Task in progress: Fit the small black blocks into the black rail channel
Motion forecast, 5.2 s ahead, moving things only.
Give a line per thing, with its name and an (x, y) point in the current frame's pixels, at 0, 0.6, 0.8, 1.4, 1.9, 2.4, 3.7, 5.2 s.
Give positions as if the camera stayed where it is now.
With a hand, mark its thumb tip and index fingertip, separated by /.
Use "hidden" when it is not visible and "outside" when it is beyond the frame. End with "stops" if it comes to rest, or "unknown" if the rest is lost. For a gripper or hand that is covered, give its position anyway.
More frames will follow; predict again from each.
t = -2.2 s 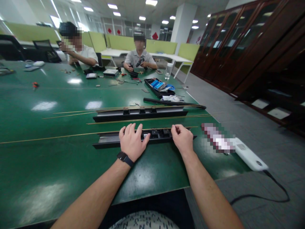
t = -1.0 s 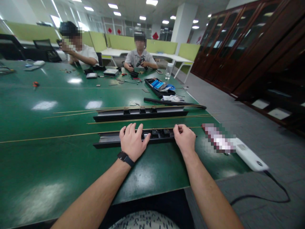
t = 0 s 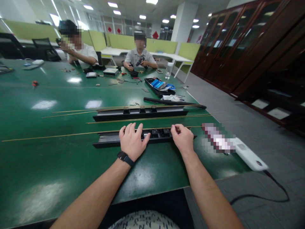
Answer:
long thin brass rod: (106, 132) (107, 132) (107, 132) (108, 131) (109, 132) (110, 131) (112, 132) (113, 131)
right hand: (173, 126)/(173, 129) (174, 126)/(173, 129) (176, 125)/(175, 129) (176, 125)/(175, 130) (175, 126)/(175, 130) (174, 126)/(174, 130) (176, 125)/(175, 129) (153, 134)/(158, 127)

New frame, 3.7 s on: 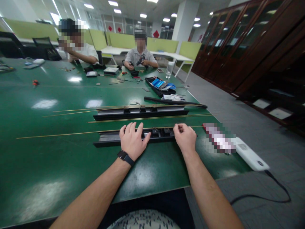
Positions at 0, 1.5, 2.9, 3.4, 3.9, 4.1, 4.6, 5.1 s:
right hand: (176, 125)/(176, 128) (154, 134)/(158, 126) (174, 125)/(174, 124) (173, 126)/(172, 128) (176, 125)/(175, 129) (175, 125)/(175, 130) (173, 125)/(173, 129) (173, 125)/(173, 129)

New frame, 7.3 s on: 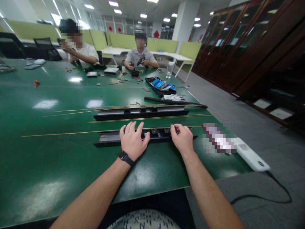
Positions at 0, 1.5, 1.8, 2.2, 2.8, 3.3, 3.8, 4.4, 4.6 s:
left hand: (148, 132)/(143, 123) (153, 134)/(151, 128) (151, 134)/(150, 127) (150, 134)/(149, 127) (145, 133)/(146, 127) (146, 132)/(145, 126) (146, 132)/(145, 126) (145, 133)/(140, 126) (146, 133)/(142, 125)

